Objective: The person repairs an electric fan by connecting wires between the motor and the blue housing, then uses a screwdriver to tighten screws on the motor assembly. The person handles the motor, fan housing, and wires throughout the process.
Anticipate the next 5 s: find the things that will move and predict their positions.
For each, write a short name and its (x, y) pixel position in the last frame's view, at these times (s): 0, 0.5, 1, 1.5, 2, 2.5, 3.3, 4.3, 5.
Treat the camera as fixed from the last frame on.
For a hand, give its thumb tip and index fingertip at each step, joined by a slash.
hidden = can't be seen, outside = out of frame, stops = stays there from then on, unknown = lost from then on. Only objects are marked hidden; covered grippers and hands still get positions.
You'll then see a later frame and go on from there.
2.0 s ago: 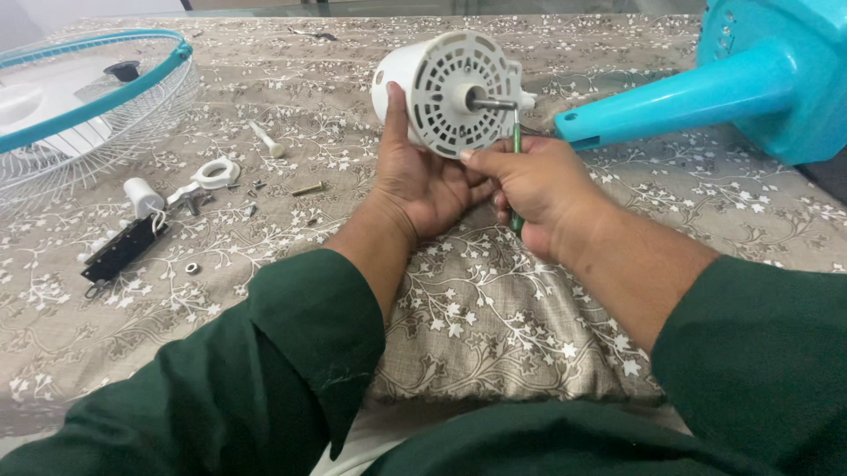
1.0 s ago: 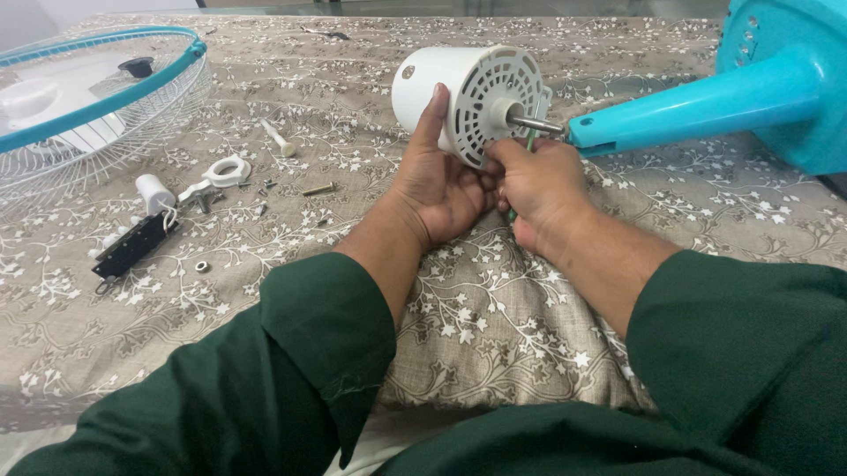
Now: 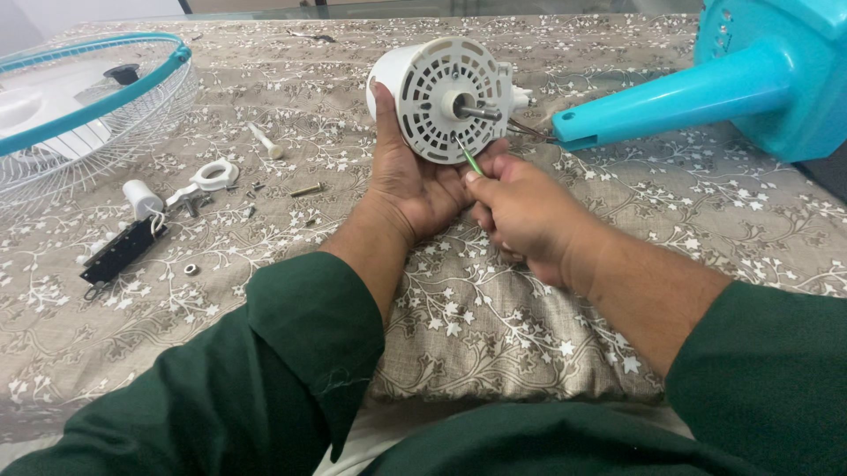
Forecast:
green screwdriver: (480, 177) (481, 180) (487, 188) (503, 167) (499, 168) (506, 166) (503, 178) (514, 177) (512, 170)
left hand: (366, 89)/(471, 101) (370, 88)/(472, 99) (368, 88)/(470, 100) (383, 81)/(476, 101) (388, 77)/(484, 106) (397, 80)/(485, 107) (396, 80)/(489, 110) (409, 82)/(485, 113) (410, 82)/(486, 113)
right hand: (473, 177)/(464, 184) (474, 180)/(469, 187) (485, 177)/(483, 187) (490, 167)/(493, 164) (491, 155)/(481, 179) (487, 157)/(494, 167) (490, 155)/(493, 180) (498, 161)/(494, 167) (496, 153)/(502, 162)

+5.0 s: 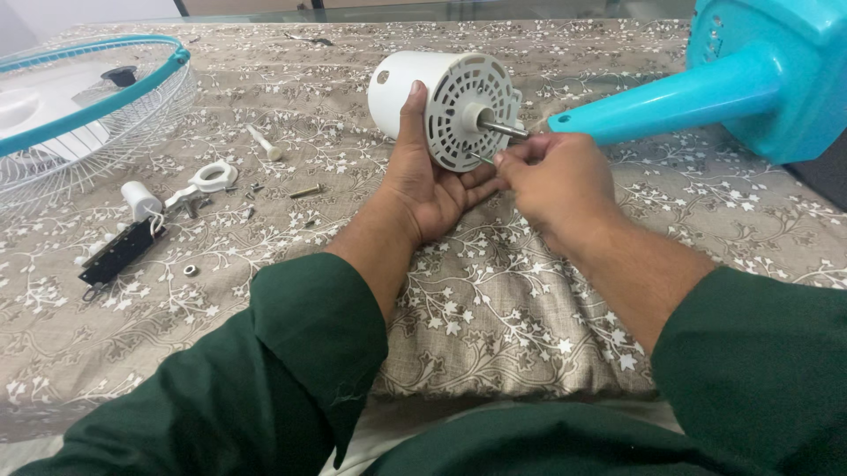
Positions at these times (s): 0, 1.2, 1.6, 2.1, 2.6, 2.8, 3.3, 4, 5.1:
green screwdriver: (510, 172) (492, 148) (493, 149) (500, 146) (493, 149) (494, 150) (494, 150) (549, 185) (563, 192)
left hand: (410, 85)/(483, 116) (416, 82)/(491, 112) (417, 83)/(493, 113) (414, 85)/(494, 118) (421, 84)/(495, 119) (419, 84)/(495, 117) (417, 85)/(495, 118) (404, 80)/(459, 118) (540, 202)/(538, 190)
right hand: (494, 155)/(500, 164) (464, 153)/(467, 150) (471, 158)/(478, 150) (471, 156)/(475, 150) (470, 155)/(471, 146) (467, 159)/(471, 141) (472, 162)/(478, 155) (530, 204)/(534, 198) (538, 206)/(542, 179)

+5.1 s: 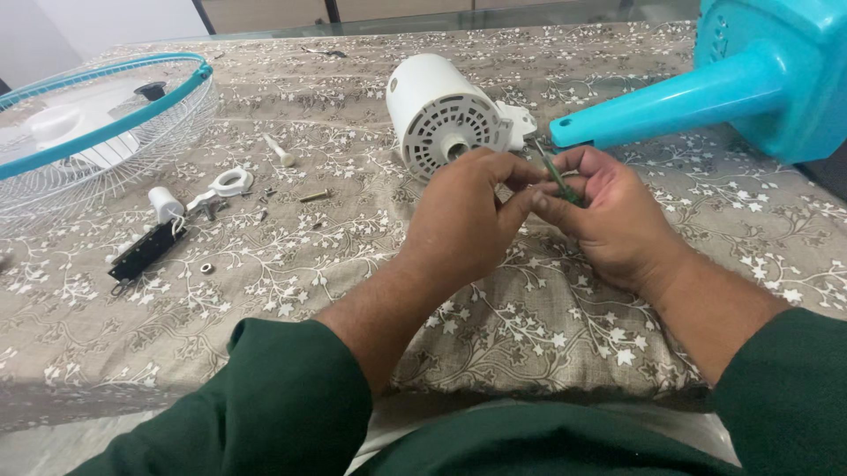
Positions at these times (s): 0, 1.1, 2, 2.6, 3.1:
green screwdriver: (564, 186) (530, 204) (579, 176) (515, 167) (492, 161)
left hand: (537, 196)/(536, 184) (300, 214)/(294, 206) (435, 143)/(463, 176) (436, 131)/(479, 148) (444, 130)/(480, 151)
right hand: (538, 200)/(543, 174) (513, 215)/(522, 209) (599, 151)/(569, 170) (512, 136)/(496, 157) (489, 137)/(474, 134)

